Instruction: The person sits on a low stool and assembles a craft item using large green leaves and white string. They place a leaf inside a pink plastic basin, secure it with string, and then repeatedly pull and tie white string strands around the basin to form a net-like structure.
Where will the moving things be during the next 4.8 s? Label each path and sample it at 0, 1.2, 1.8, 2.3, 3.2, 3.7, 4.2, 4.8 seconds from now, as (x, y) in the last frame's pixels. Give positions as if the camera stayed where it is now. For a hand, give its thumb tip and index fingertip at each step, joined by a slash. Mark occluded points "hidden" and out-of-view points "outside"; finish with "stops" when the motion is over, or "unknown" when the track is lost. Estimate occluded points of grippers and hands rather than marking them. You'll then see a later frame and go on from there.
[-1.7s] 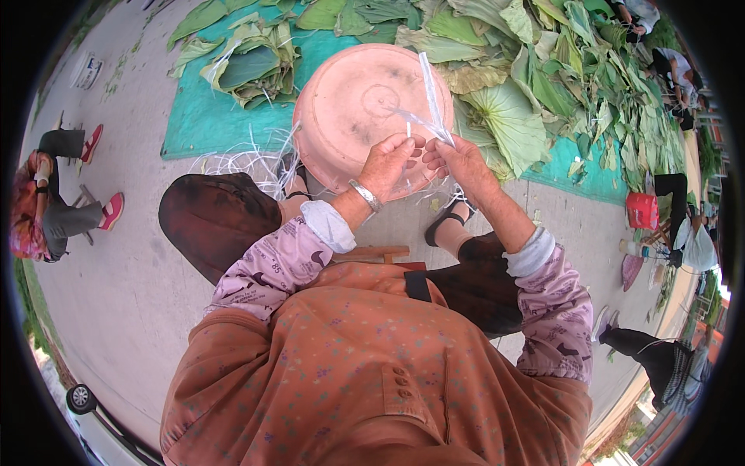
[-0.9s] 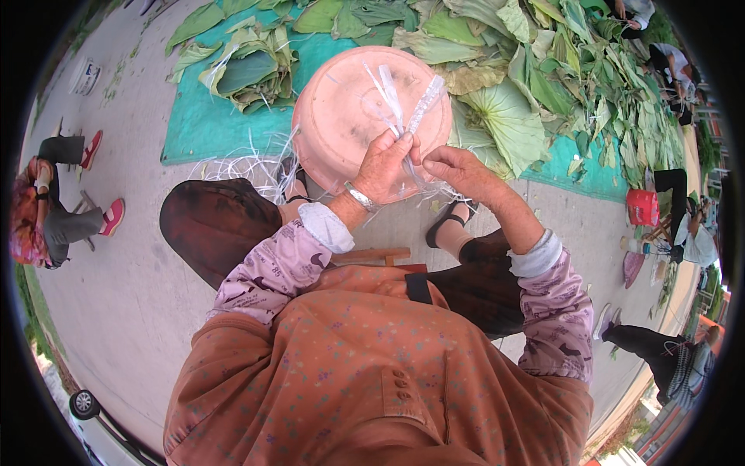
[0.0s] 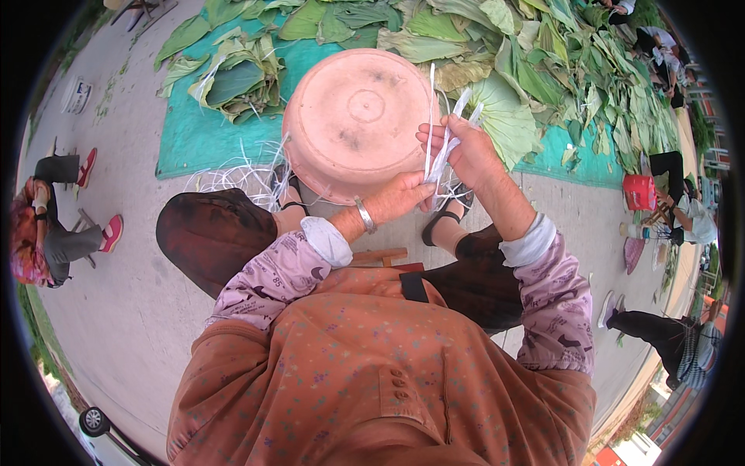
bundle of white plastic strings: (445, 149) (567, 139) (570, 153) (547, 152) (470, 144) (498, 123) (534, 123) (604, 163)
white plastic string strand: hidden (370, 215) (370, 215) (364, 216) (408, 143) (445, 179) (436, 186) hidden
left hand: (433, 186)/(441, 192) (355, 163)/(353, 166) (332, 207)/(334, 198) (328, 212)/(327, 211) (405, 144)/(411, 153) (426, 190)/(423, 195) (409, 214)/(406, 212) (375, 212)/(372, 213)
right hand: (451, 117)/(440, 122) (595, 96)/(587, 93) (601, 110)/(594, 106) (566, 103)/(557, 100) (453, 140)/(444, 155) (496, 98)/(484, 98) (554, 93)/(538, 88) (644, 134)/(639, 134)

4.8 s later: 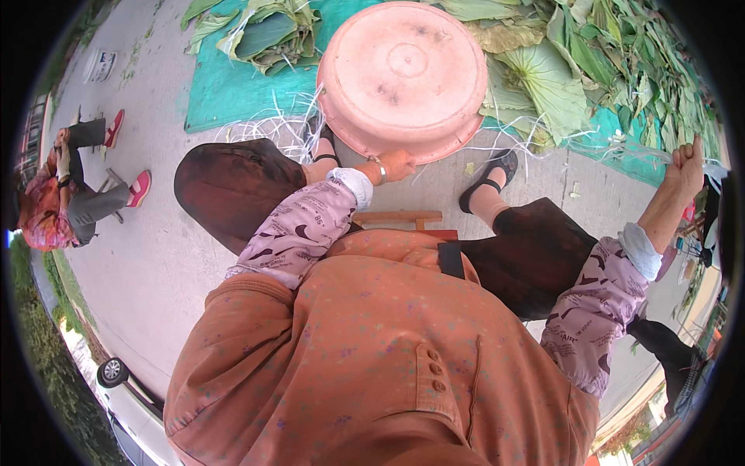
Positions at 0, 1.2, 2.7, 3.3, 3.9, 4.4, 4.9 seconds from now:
bundle of white plastic strings: (654, 155) (601, 119) (585, 112) (534, 82) (648, 154) (694, 191) (604, 133)
white plastic string strand: hidden (305, 100) (310, 42) (492, 100) (448, 92) hidden hidden
white plastic string strand: hidden hidden hidden (369, 101) (371, 134) (360, 117) (375, 113)
left hand: (411, 171)/(407, 171) (322, 116)/(320, 110) (318, 56)/(313, 56) (468, 117)/(470, 112) (393, 93)/(390, 86) (330, 77)/(327, 78) (342, 87)/(341, 90)
right hand: (696, 135)/(691, 134) (635, 74)/(623, 67) (607, 62)/(594, 58) (521, 62)/(506, 62) (679, 158)/(675, 157) (689, 178)/(684, 168) (622, 80)/(612, 79)

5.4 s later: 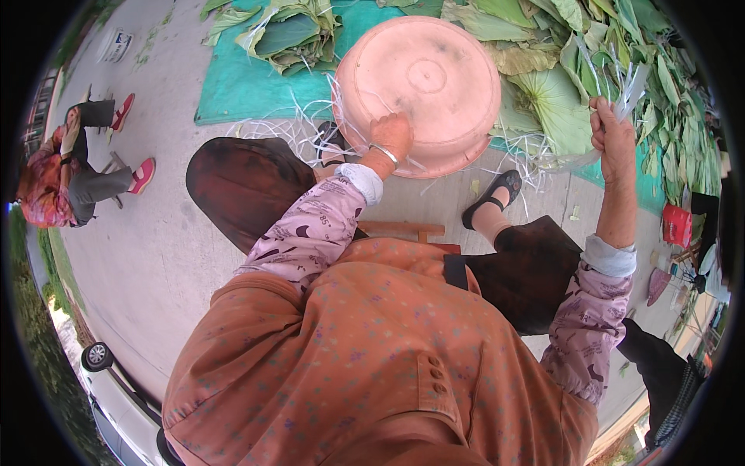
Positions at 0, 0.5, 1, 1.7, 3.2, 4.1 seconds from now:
bundle of white plastic strings: (594, 151) (568, 122) (512, 134) (520, 134) (546, 147) (516, 133)
white plastic string strand: (378, 103) (438, 81) (476, 103) (418, 99) (374, 88) (490, 100)
left hand: (414, 127)/(399, 124) (435, 101)/(436, 99) (484, 149)/(483, 143) (472, 133)/(476, 126) (369, 55)/(371, 57) (484, 131)/(483, 130)
right hand: (600, 101)/(591, 103) (556, 95)/(553, 98) (491, 114)/(485, 120) (501, 120)/(495, 128) (554, 98)/(547, 101) (504, 104)/(494, 106)

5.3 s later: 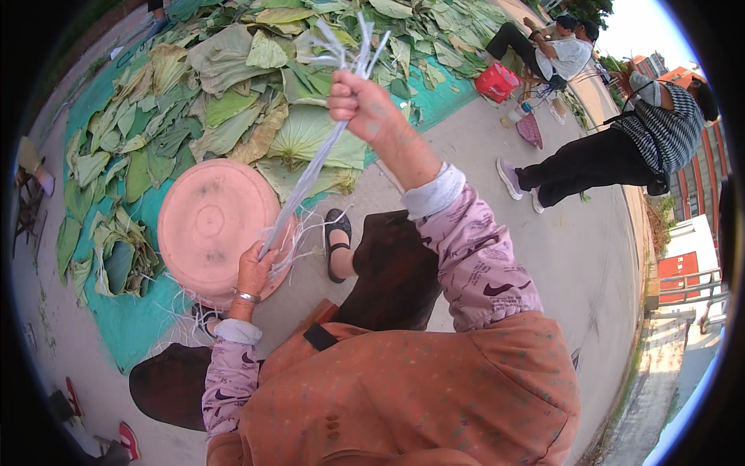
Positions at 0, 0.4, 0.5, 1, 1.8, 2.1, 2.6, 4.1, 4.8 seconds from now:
bundle of white plastic strings: (317, 161) (447, 186) (445, 197) (498, 171) (281, 183) (273, 176) (258, 183) (299, 152) (302, 144)
white plastic string strand: hidden hidden hidden hidden hidden (140, 290) (139, 241) (268, 258) (271, 262)
left hand: (275, 252)/(272, 250) (261, 260)/(255, 257) (257, 263)/(252, 259) (177, 197)/(178, 194) (207, 316)/(202, 317) (146, 293)/(151, 296) (107, 194)/(118, 189) (263, 297)/(260, 301) (267, 315)/(267, 318)
right hand: (340, 75)/(341, 82) (551, 145)/(550, 144) (576, 179)/(575, 178) (521, 116)/(528, 125) (250, 150)/(250, 164) (244, 153)/(245, 168) (232, 159)/(228, 177) (296, 92)/(280, 103) (305, 80)/(291, 95)

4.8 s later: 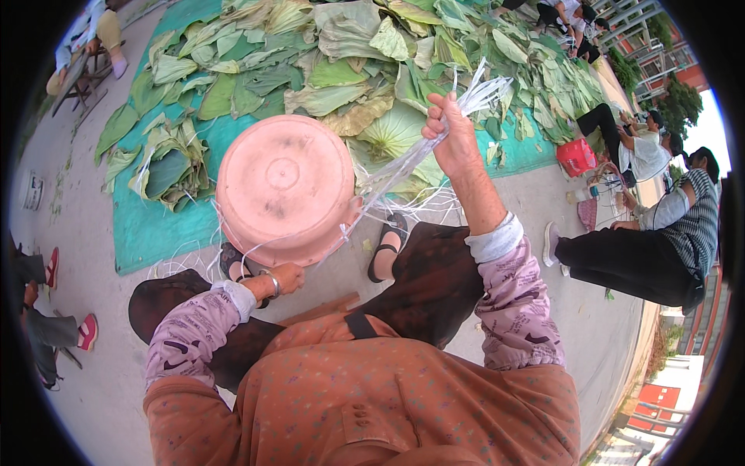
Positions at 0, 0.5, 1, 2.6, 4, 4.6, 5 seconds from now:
bundle of white plastic strings: (424, 149) (437, 158) (438, 148) (430, 157) (360, 167) (373, 160) (406, 158)
white plastic string strand: hidden hidden hidden (225, 258) (330, 165) (350, 174) hidden
left hand: (300, 284)/(299, 287) (287, 283)/(284, 281) (177, 177)/(181, 167) (233, 268)/(231, 271) (340, 205)/(340, 202) (341, 209)/(337, 209) (331, 243)/(325, 242)
right hand: (452, 95)/(432, 100) (447, 106)/(433, 116) (437, 108)/(424, 119) (430, 96)/(424, 103) (340, 132)/(321, 149) (357, 124)/(349, 136) (432, 93)/(420, 98)

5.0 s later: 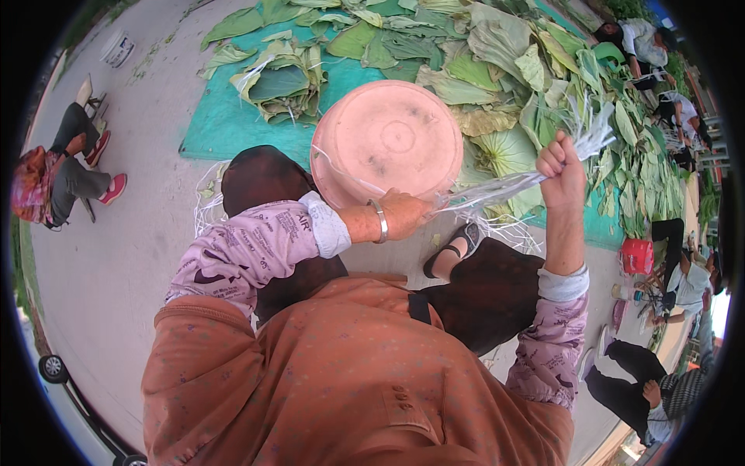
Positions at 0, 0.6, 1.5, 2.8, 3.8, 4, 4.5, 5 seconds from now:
bundle of white plastic strings: (526, 181) (579, 205) (545, 192) (490, 161) (546, 185) (570, 200) (549, 194) (530, 176)
white plastic string strand: hidden hidden (264, 164) (469, 156) (434, 204) hidden hidden hidden
left hand: (423, 221)/(416, 218) (243, 118)/(248, 120) (282, 171)/(278, 169) (456, 182)/(453, 180) (394, 204)/(398, 194) (338, 109)/(343, 98) (230, 208)/(231, 209) (266, 205)/(263, 207)
right hand: (569, 137)/(559, 135) (631, 180)/(623, 173) (570, 144)/(562, 148) (477, 129)/(469, 139) (589, 154)/(582, 153) (612, 169)/(606, 170) (575, 144)/(571, 149) (548, 126)/(543, 130)

